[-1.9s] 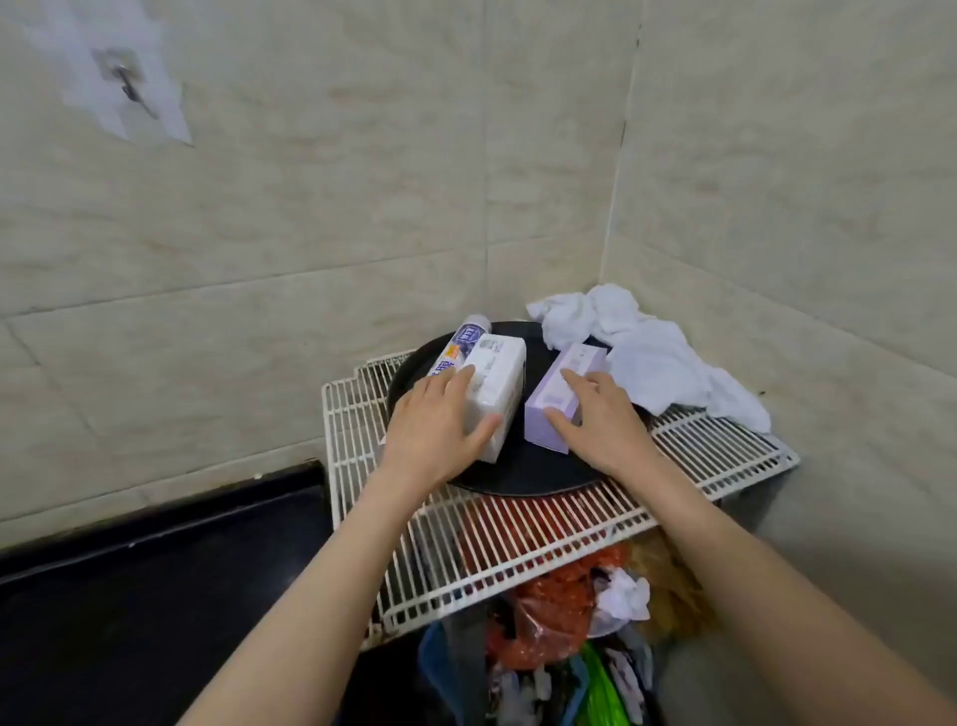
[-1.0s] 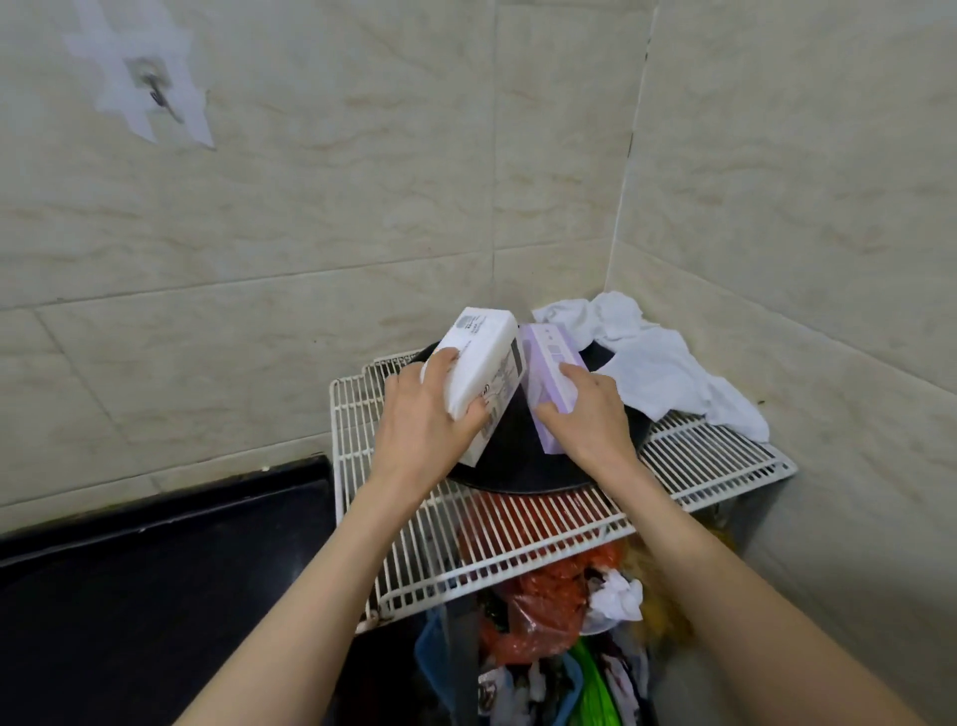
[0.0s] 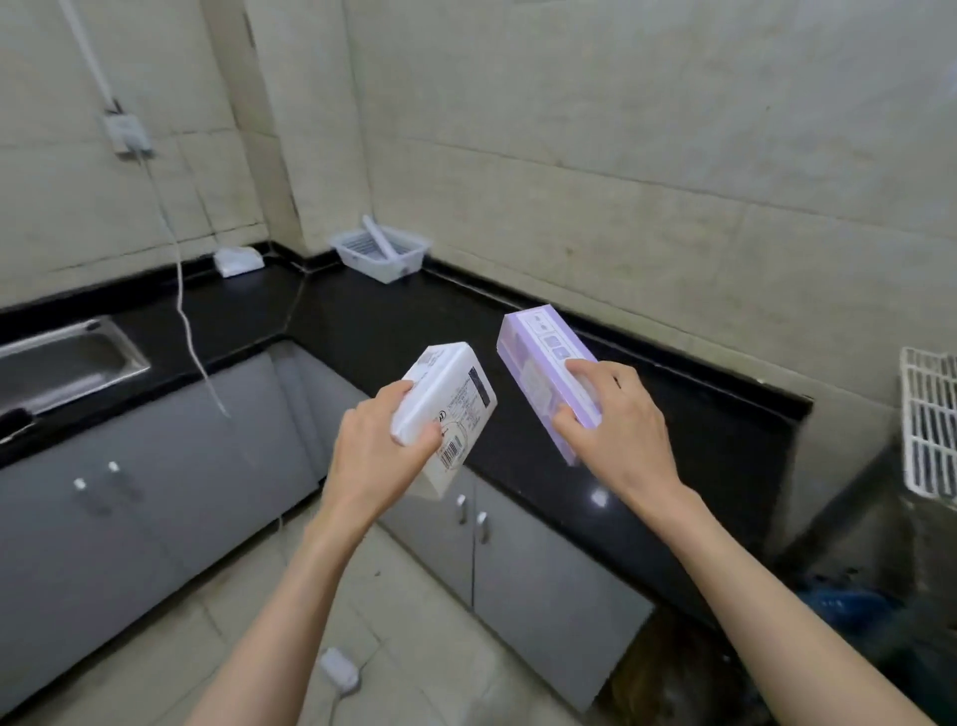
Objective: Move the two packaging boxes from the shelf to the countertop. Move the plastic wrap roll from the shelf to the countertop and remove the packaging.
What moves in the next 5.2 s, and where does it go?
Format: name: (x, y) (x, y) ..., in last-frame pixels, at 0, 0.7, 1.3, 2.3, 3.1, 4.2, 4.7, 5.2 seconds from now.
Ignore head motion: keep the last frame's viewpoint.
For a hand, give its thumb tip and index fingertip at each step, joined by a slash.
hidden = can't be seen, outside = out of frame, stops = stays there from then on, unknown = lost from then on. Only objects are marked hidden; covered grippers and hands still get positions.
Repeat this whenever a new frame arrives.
white rectangular tissue package: (446, 413) (247, 326) (264, 268) (297, 274) (290, 280) stops
purple cardboard box: (547, 377) (314, 279) (315, 236) (334, 268) (339, 276) stops
left hand: (434, 423)/(413, 378) (226, 321)/(213, 296) (252, 258)/(237, 243) (293, 274)/(284, 264) (307, 213)/(307, 204) (637, 302)/(676, 282) (860, 396)/(900, 382) outside
right hand: (560, 407)/(563, 361) (313, 286)/(319, 261) (315, 238)/(321, 221) (328, 273)/(336, 265) (346, 221)/(356, 211) (671, 340)/(728, 323) outside outside

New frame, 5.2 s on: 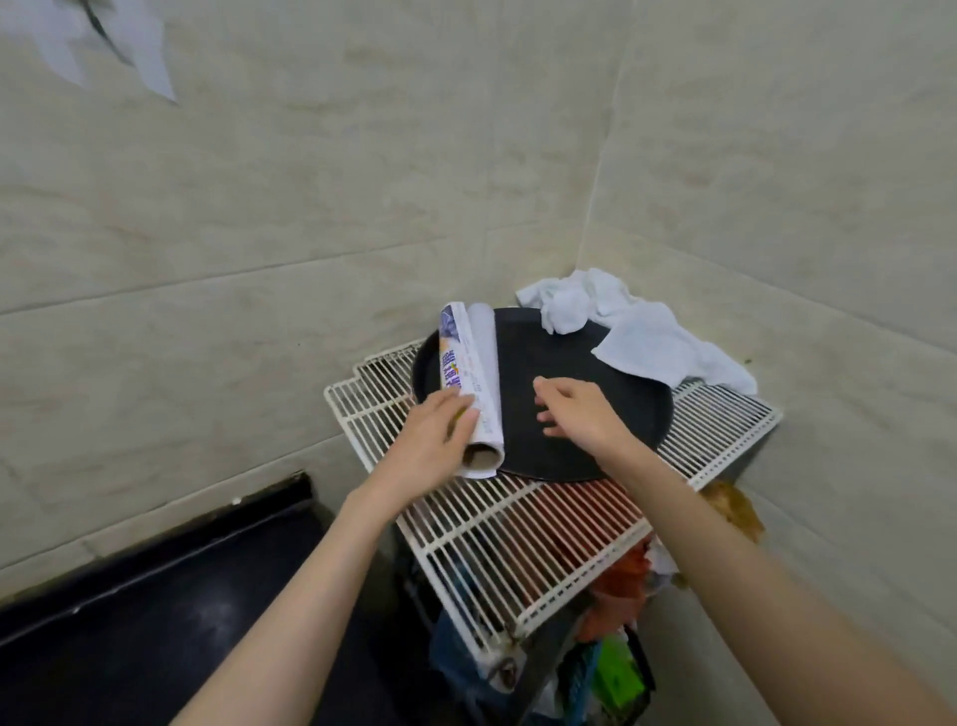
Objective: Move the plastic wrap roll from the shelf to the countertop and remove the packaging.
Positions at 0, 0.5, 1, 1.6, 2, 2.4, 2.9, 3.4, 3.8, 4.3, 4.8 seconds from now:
thick plastic wrap roll: (474, 386) (486, 388) (441, 379) hidden hidden hidden hidden hidden hidden hidden hidden
printed paper sleeve with white inside: (461, 383) (485, 392) (448, 391) hidden hidden hidden hidden hidden hidden hidden hidden
left hand: (474, 409)/(473, 394) (495, 419)/(476, 397) (384, 380)/(394, 379) unknown
right hand: (534, 381)/(533, 396) (462, 383)/(482, 387) (448, 421)/(436, 401) unknown

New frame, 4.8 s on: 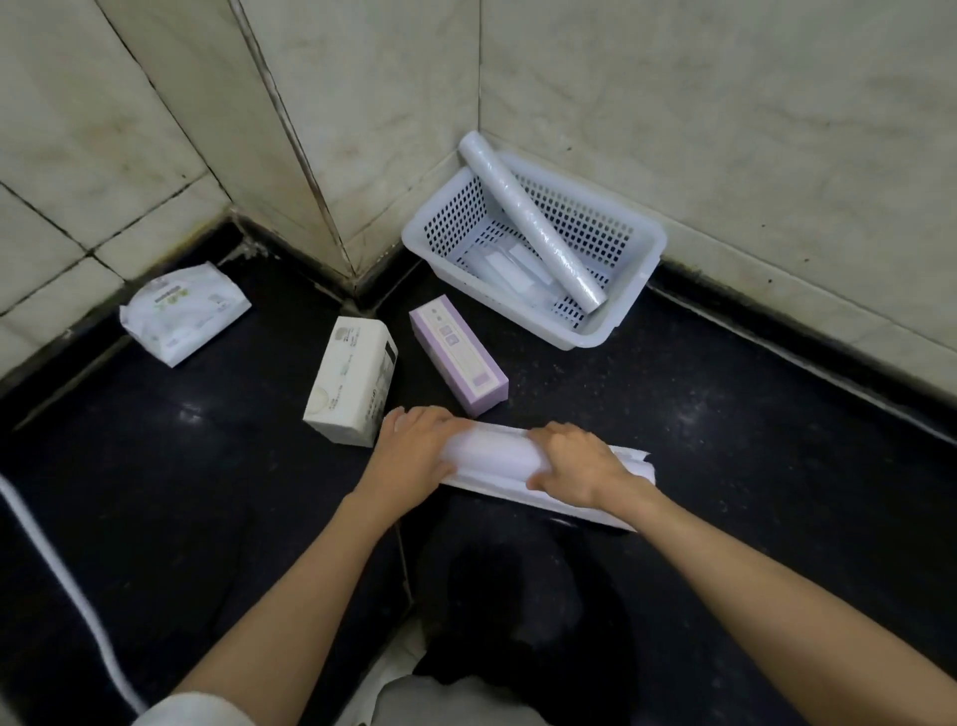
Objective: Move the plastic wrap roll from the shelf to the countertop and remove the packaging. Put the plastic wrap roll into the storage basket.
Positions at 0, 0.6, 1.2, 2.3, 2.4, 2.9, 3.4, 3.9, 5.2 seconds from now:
purple cardboard box: (459, 355) (459, 355) (459, 355) (453, 351) (449, 348) (463, 327) (478, 317) (456, 317) (431, 412)
thick plastic wrap roll: (505, 455) (552, 203) (533, 217) (522, 226) stops
left hand: (454, 458)/(472, 416) (491, 250)/(503, 217) (515, 303)/(512, 292) (431, 374)/(442, 329) (426, 380)/(442, 331) (422, 294)/(373, 249) (442, 344)/(419, 292) (396, 350)/(389, 322) (438, 413)/(429, 353)
right hand: (528, 475)/(527, 433) (559, 232)/(572, 206) (533, 236)/(556, 210) (477, 361)/(485, 337) (461, 392)/(483, 359) (501, 378)/(499, 329) (537, 271)/(526, 278) (506, 288)/(487, 278) (457, 351)/(461, 298)

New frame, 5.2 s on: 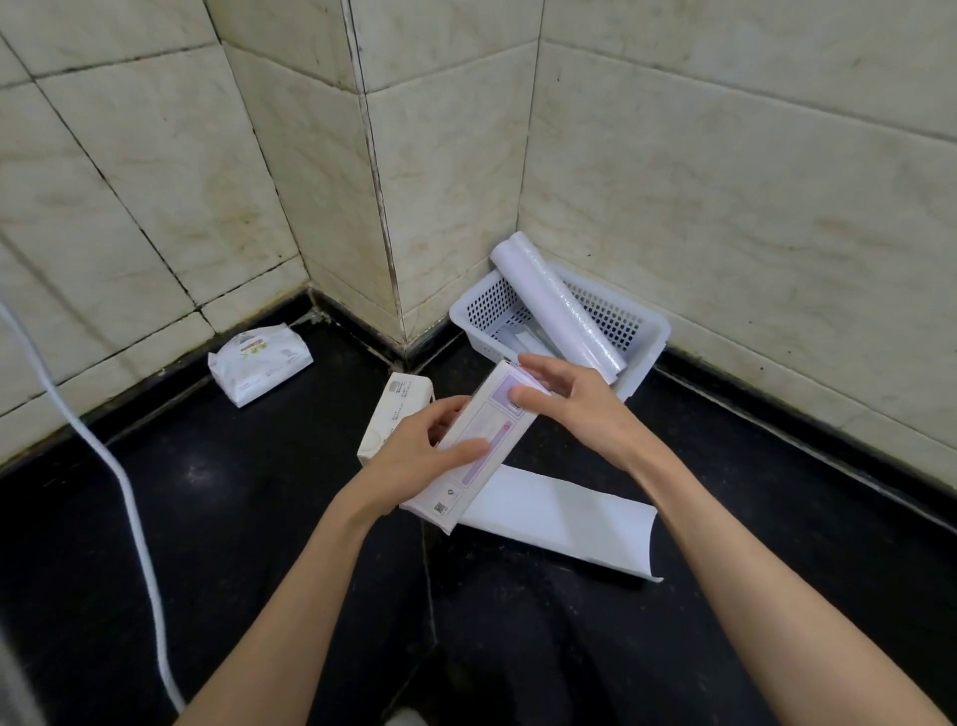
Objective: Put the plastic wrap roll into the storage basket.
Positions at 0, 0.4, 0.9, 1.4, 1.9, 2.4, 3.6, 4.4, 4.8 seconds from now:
purple cardboard box: (478, 445) (481, 448) (490, 437) (491, 428) (521, 453) (513, 443) (485, 448) (527, 428) (570, 471)
folded bundle of whitish plastic bags: hidden hidden hidden hidden hidden (516, 426) (477, 438) (474, 405) (468, 402)
left hand: (490, 439)/(482, 395) (495, 447)/(485, 402) (493, 456)/(484, 399) (485, 458)/(477, 412) (497, 431)/(510, 400) (522, 436)/(503, 401) (481, 445)/(481, 420) (488, 420)/(478, 395) (441, 394)/(439, 381)
right hand: (508, 391)/(510, 354) (509, 378)/(500, 362) (533, 347)/(527, 385) (539, 395)/(534, 400) (535, 428)/(536, 414) (549, 423)/(544, 442) (514, 447)/(502, 452) (521, 441)/(520, 393) (553, 465)/(570, 435)

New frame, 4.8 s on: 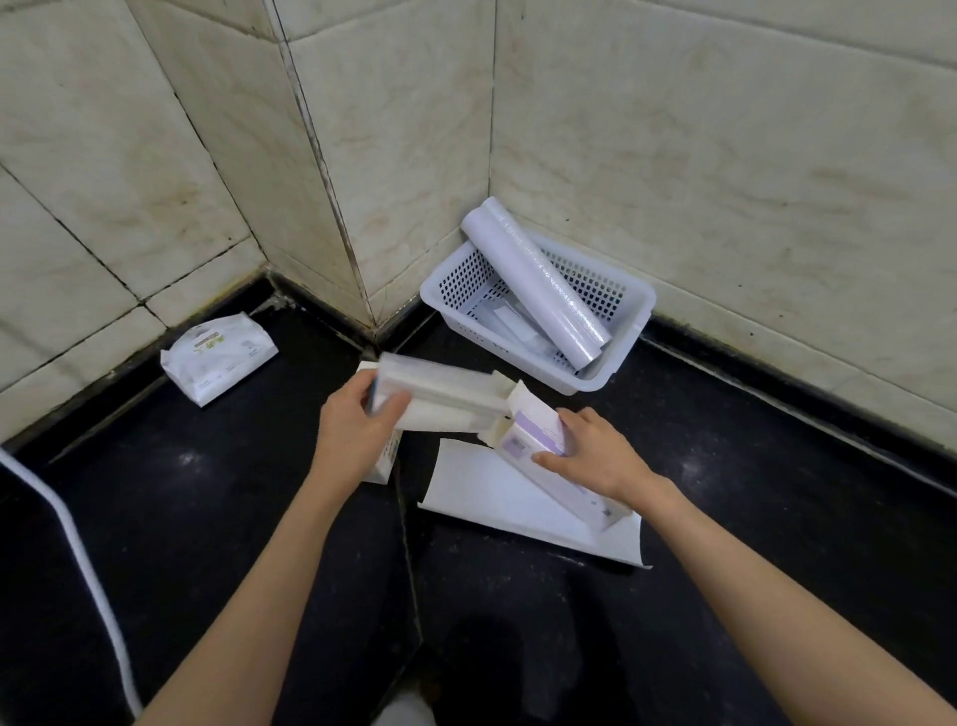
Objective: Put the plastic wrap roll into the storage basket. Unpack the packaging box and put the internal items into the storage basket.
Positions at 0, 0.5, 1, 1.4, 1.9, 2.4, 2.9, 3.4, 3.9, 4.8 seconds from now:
white rectangular tissue package: (377, 434) (377, 434) (377, 434) (377, 434) (374, 402) (262, 374) (187, 326) (172, 320) (381, 293) (381, 293)
purple cardboard box: (553, 457) (546, 475) stops
thin plastic wrap roll: (550, 271) (550, 271) (550, 271) (550, 271) (550, 271) (550, 271) (550, 271) (550, 271) (550, 271) (552, 236)
folded bundle of whitish plastic bags: (438, 395) (479, 373) (539, 321) (522, 334) stops
left hand: (407, 389)/(404, 374) (446, 364)/(447, 345) (480, 329)/(480, 304) (479, 350)/(486, 320) (396, 443)/(360, 386) (241, 370)/(213, 365) (176, 341)/(165, 342) (207, 357)/(179, 343) (451, 322)/(455, 303) (541, 283)/(521, 275)
right hand: (535, 454)/(552, 419) (517, 370)/(524, 336) (554, 317)/(554, 300) (538, 331)/(543, 318) (424, 399)/(421, 371) (305, 376)/(320, 359) (242, 335)/(224, 316) (293, 330)/(294, 320) (516, 292)/(511, 283) (568, 254)/(573, 252)

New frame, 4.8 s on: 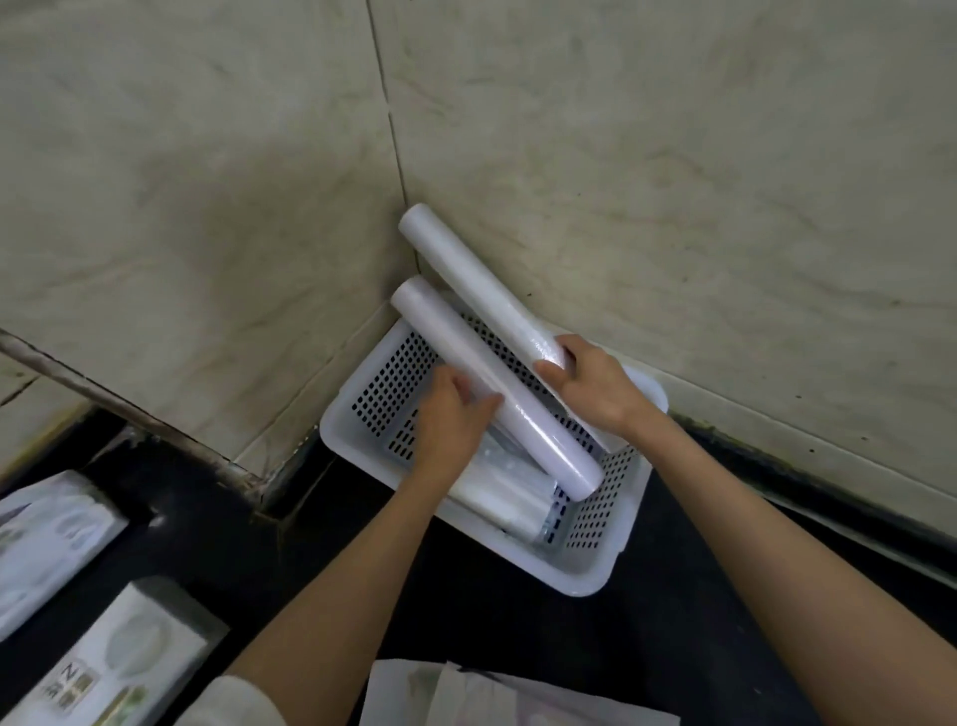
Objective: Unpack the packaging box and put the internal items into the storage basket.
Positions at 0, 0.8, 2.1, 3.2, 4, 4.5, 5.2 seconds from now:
thick plastic wrap roll: (498, 388) (501, 361) (497, 352) stops
thin plastic wrap roll: (508, 325) (528, 343) (465, 377) (458, 387) stops
folded bundle of whitish plastic bags: (498, 488) (498, 488) (499, 489) (399, 409) (344, 403) (339, 401) (469, 461)
bundle of clear zip bags: (516, 454) (516, 454) (516, 454) (482, 466) (442, 460) (447, 471) (528, 417)
left hand: (499, 394)/(470, 383) (529, 373)/(533, 372) (477, 495)/(490, 437) (377, 395)/(373, 377) (319, 400)/(307, 379) (315, 400)/(300, 378) (443, 424)/(436, 423)
right hand: (534, 356)/(542, 341) (550, 371)/(553, 359) (523, 419)/(524, 429) (501, 432)/(510, 457) (456, 462)/(485, 500) (449, 486)/(462, 485) (536, 428)/(541, 409)

